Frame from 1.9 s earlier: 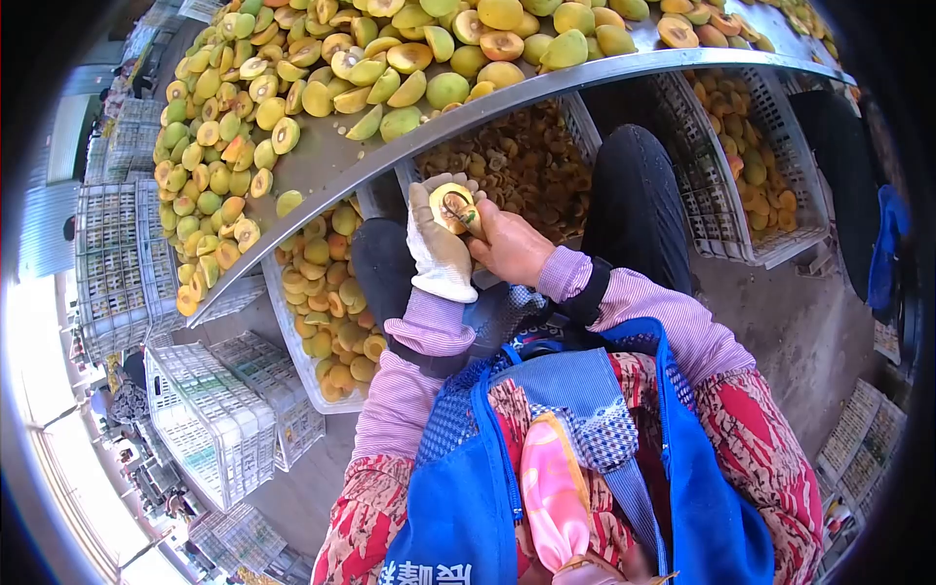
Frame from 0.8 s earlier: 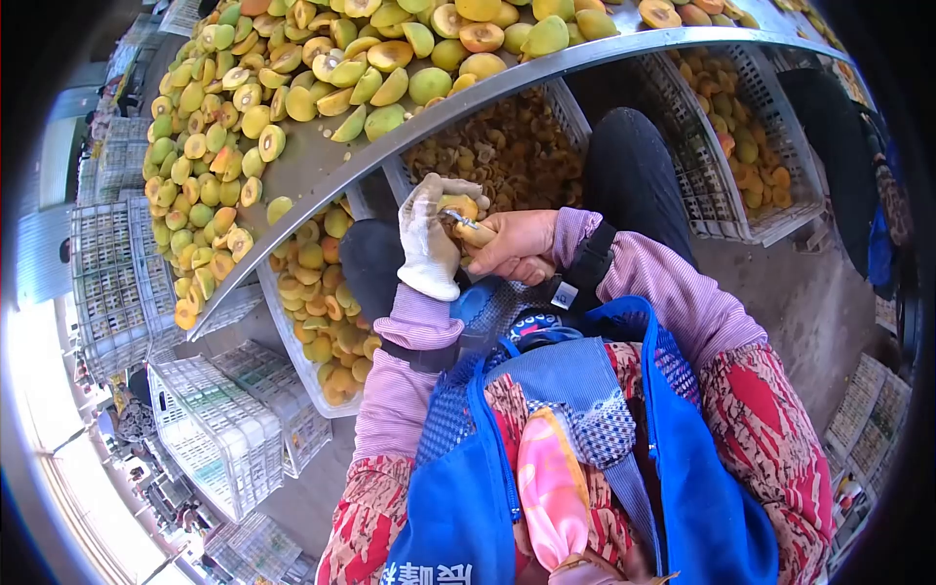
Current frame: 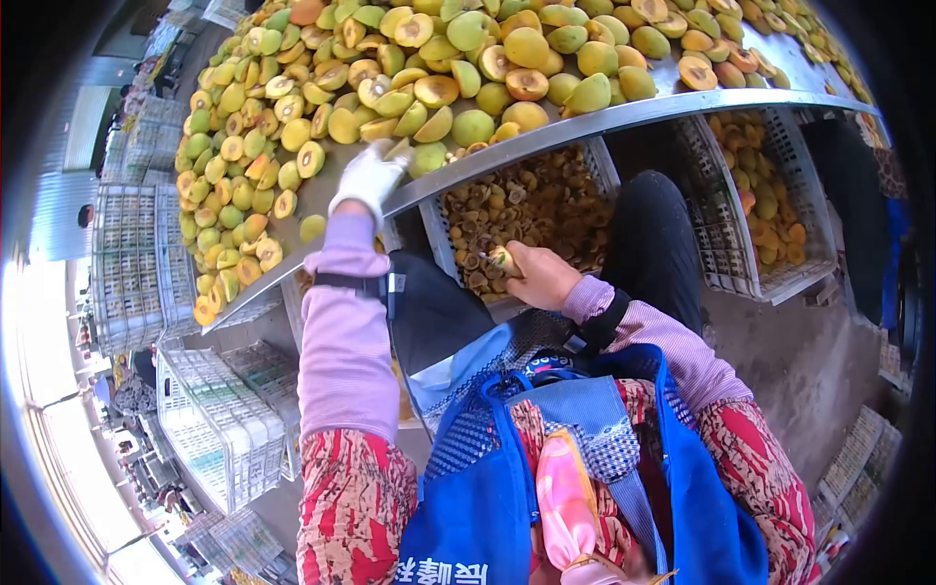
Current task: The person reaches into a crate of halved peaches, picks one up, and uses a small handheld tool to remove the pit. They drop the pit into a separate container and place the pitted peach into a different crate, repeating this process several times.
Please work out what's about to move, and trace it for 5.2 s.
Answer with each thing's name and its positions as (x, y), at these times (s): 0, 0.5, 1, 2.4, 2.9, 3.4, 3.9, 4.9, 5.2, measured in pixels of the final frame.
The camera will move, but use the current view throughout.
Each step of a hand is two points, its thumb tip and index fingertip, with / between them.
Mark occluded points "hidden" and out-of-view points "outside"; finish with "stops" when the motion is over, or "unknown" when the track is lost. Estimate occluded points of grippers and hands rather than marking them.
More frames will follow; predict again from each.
pitting tool with metal loop: (502, 260) (508, 224) (499, 260) (505, 274) (497, 290) (508, 251) (499, 239) (481, 252) (485, 252)
yellow-green peach half: (398, 149) (473, 232) (469, 245) (491, 258) (489, 257) hidden hidden hidden hidden
pale yellow peach half: hidden hidden hidden hidden hidden hidden (393, 159) (458, 242) (462, 238)
left hand: (405, 152)/(385, 145) (470, 225)/(451, 182) (430, 225)/(462, 215) (458, 215)/(496, 240) (440, 217)/(484, 230) (372, 179)/(358, 175) (362, 146)/(390, 144) (414, 219)/(458, 219) (415, 217)/(446, 213)
right hand: (510, 281)/(515, 264) (489, 241)/(492, 242) (496, 279)/(506, 258) (510, 312)/(516, 305) (510, 322)/(514, 317) (517, 269)/(522, 251) (492, 264)/(499, 259) (485, 280)/(495, 261) (489, 280)/(498, 260)

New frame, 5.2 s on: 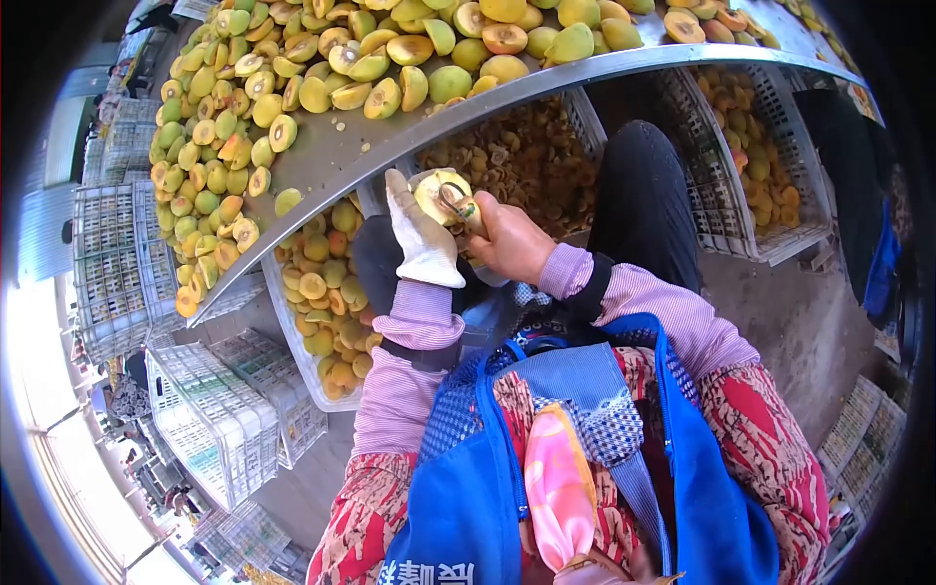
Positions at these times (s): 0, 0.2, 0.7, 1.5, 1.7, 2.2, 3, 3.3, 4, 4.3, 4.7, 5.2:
pitting tool with metal loop: (467, 209) (462, 209) (470, 205) (472, 211) (469, 210) (462, 207) (475, 221) (487, 237) (492, 223) (488, 196) (489, 189) (498, 187)
pale yellow peach half: (442, 196) (441, 195) (445, 196) (453, 201) (449, 198) (441, 197) (463, 204) (473, 217) hidden hidden hidden hidden
green-skinned peach half: (383, 99) (383, 99) (383, 99) (383, 99) (383, 99) (383, 99) (383, 99) (383, 99) (383, 99) (383, 99) (379, 100) (358, 125)
left hand: (389, 176)/(424, 171) (383, 178)/(419, 174) (401, 170)/(434, 168) (425, 184)/(447, 167) (411, 175)/(443, 169) (398, 178)/(430, 170) (452, 173)/(467, 178) (467, 196)/(484, 197) (314, 225)/(326, 223) (329, 142)/(314, 149) (389, 87)/(370, 94) (491, 178)/(483, 157)
right hand: (472, 239)/(481, 218) (471, 238)/(480, 218) (475, 239)/(474, 220) (478, 241)/(488, 217) (476, 239)/(488, 216) (473, 238)/(478, 217) (482, 246)/(484, 230) (492, 279)/(500, 273) (500, 261)/(506, 249) (507, 229)/(509, 212) (494, 210)/(504, 193) (503, 212)/(512, 194)

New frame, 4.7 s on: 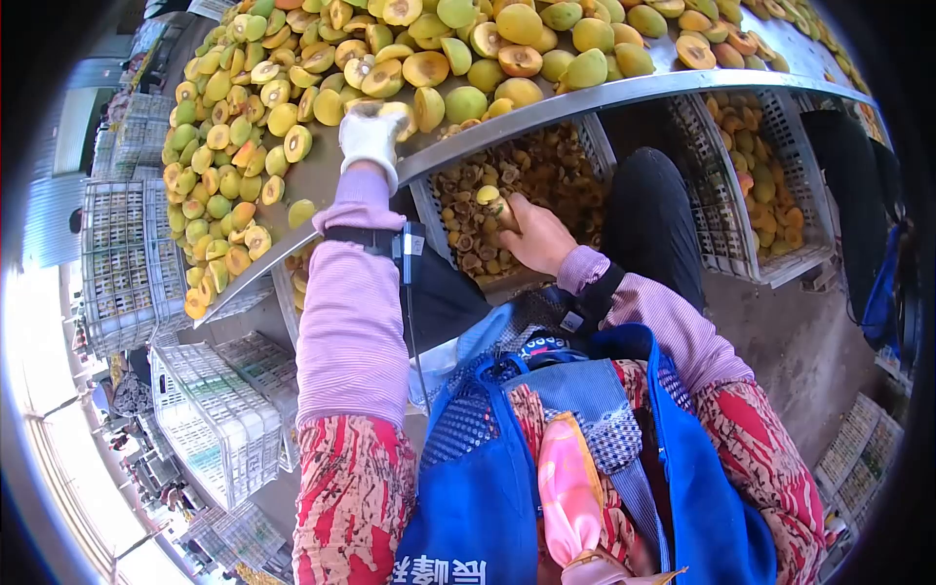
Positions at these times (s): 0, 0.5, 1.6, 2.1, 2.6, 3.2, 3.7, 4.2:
pitting tool with metal loop: (500, 211) (509, 210) (507, 171) (495, 227) (480, 233) (482, 233) (479, 239) (496, 258)
green-skinned peach half: (396, 120) (376, 145) (452, 156) (455, 232) (460, 220) (460, 220) (460, 226) (481, 237)
left hand: (406, 105)/(386, 110) (503, 203)/(496, 181) (450, 169)/(446, 139) (392, 219)/(440, 202) (397, 203)/(454, 192) (417, 183)/(455, 196) (434, 185)/(461, 204) (479, 207)/(489, 229)
right hand: (504, 232)/(515, 215) (513, 234)/(523, 218) (487, 194)/(491, 177) (481, 249)/(498, 234) (488, 261)/(497, 237) (483, 270)/(479, 251) (490, 273)/(480, 257) (507, 300)/(512, 294)

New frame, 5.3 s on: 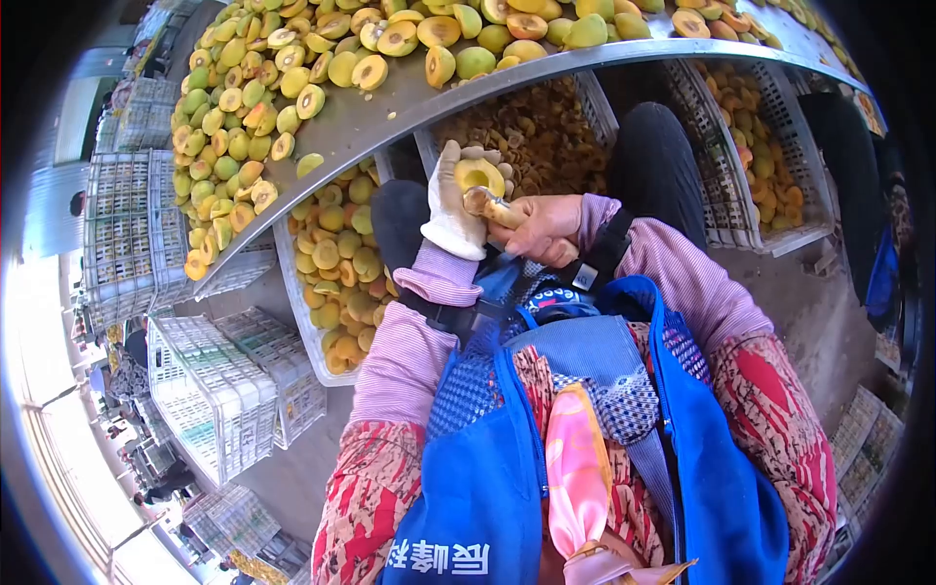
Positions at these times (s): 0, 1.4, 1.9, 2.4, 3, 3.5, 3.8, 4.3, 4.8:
pitting tool with metal loop: (499, 212) (509, 124) (501, 147) (484, 131) (480, 164) stops
large yellow peach half: (398, 39) (401, 77) (468, 153) (474, 155) (464, 156) (469, 151) (467, 156) (466, 151) (458, 154)
left hand: (448, 141)/(481, 156) (399, 72)/(393, 64) (440, 133)/(453, 126) (463, 146)/(470, 136) (427, 133)/(447, 130) (444, 132)/(446, 130) (438, 136)/(451, 131) (442, 129)/(451, 127) (425, 134)/(443, 127)
right hand: (512, 251)/(518, 239) (493, 145)/(500, 146) (489, 174)/(499, 155) (478, 157)/(476, 129) (476, 183)/(493, 169) (486, 192)/(490, 174) (486, 196)/(486, 175) (482, 195)/(483, 182) (474, 194)/(478, 177)

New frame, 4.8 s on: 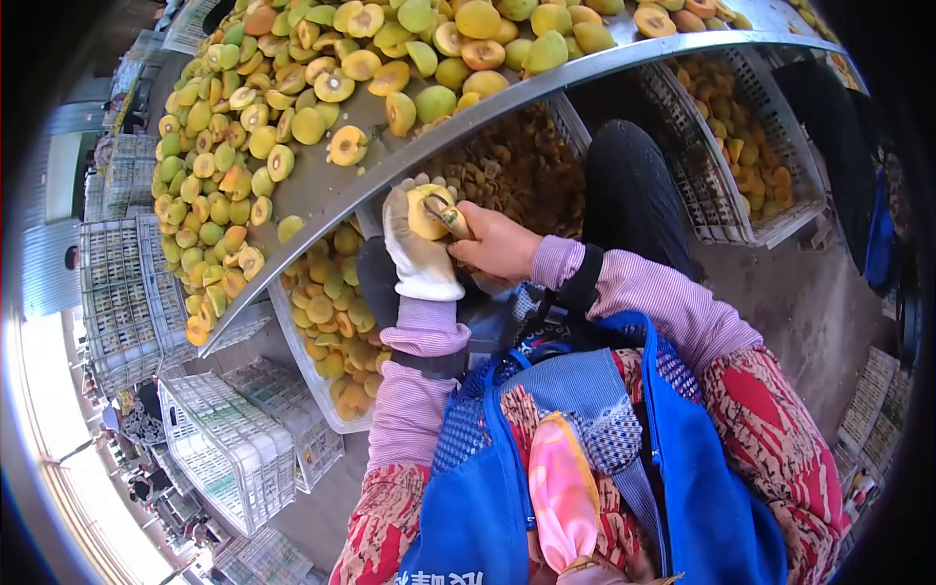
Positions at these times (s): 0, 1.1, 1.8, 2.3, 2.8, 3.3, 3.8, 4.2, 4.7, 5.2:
pitting tool with metal loop: (450, 218) (434, 250) (447, 239) (460, 205) (460, 227) (470, 214) (489, 198) (496, 145) (459, 227) (461, 234)
orange-fleshed peach half: (399, 113) (399, 113) (399, 113) (399, 113) (399, 113) (399, 113) (401, 104) (468, 187) (437, 215) (438, 221)
left hand: (392, 195)/(410, 183) (394, 208)/(407, 194) (399, 208)/(412, 195) (409, 184)/(422, 182) (359, 241)/(353, 236) (452, 218)/(449, 197) (412, 113)/(391, 101) (459, 193)/(465, 154) (385, 205)/(425, 193) (374, 204)/(433, 196)
right hand: (451, 249)/(453, 229) (435, 291)/(442, 278) (457, 268)/(461, 247) (477, 214)/(477, 205) (473, 238)/(479, 222) (488, 227)/(484, 214) (494, 216)/(501, 195) (483, 154)/(479, 169) (460, 250)/(470, 229) (469, 255)/(469, 235)

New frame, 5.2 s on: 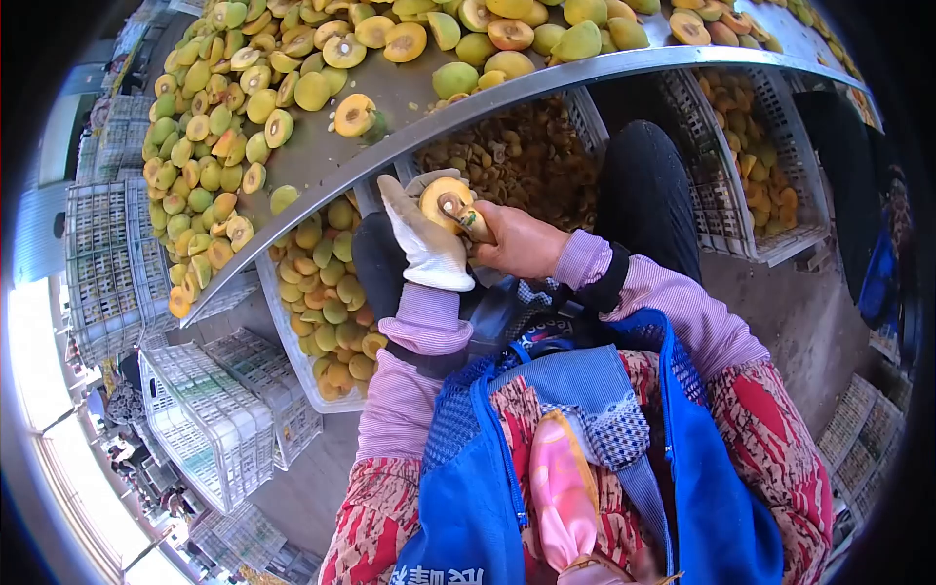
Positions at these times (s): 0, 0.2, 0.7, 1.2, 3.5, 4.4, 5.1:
pitting tool with metal loop: (469, 219) (482, 217) (485, 231) (478, 233) (478, 194) (490, 207) (507, 190)
orange-fleshed peach half: (446, 203) (455, 203) (465, 216) (458, 217) (461, 202) hidden hidden
left hand: (380, 180)/(444, 176) (389, 179)/(445, 172) (435, 169)/(463, 185) (425, 171)/(456, 189) (442, 185)/(443, 183) (473, 201)/(472, 193) (364, 109)/(349, 95)
right hand: (476, 243)/(477, 221) (479, 253)/(476, 236) (488, 271)/(489, 262) (482, 261)/(480, 249) (497, 200)/(500, 198) (504, 227)/(507, 213) (512, 209)/(521, 190)

